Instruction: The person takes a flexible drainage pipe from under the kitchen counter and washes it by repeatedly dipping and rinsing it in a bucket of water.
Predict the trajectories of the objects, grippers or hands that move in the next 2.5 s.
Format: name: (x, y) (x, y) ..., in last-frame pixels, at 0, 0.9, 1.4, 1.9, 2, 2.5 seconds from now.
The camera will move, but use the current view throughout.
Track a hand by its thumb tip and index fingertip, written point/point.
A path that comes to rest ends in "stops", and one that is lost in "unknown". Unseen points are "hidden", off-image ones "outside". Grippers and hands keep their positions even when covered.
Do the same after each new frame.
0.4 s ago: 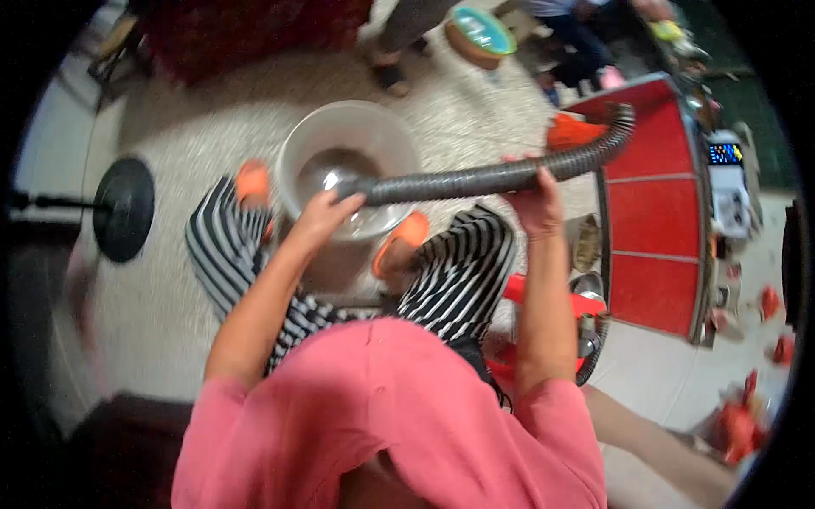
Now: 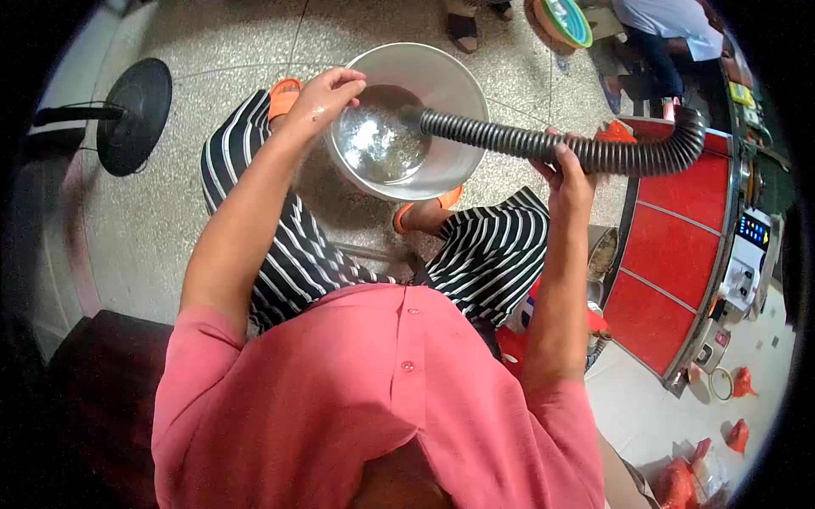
grey corrugated flexible drainage pipe: (554, 149) (485, 94) (436, 90) (411, 82) (422, 67) (446, 89)
left hand: (365, 82)/(367, 77) (357, 37)/(363, 36) (354, 37)/(359, 37) (351, 36)/(358, 35) (344, 35)/(352, 33) (403, 64)/(401, 47)
right hand: (552, 146)/(555, 136) (448, 100)/(462, 89) (408, 99)/(418, 92) (390, 91)/(404, 80) (391, 80)/(403, 71) (418, 104)/(426, 85)

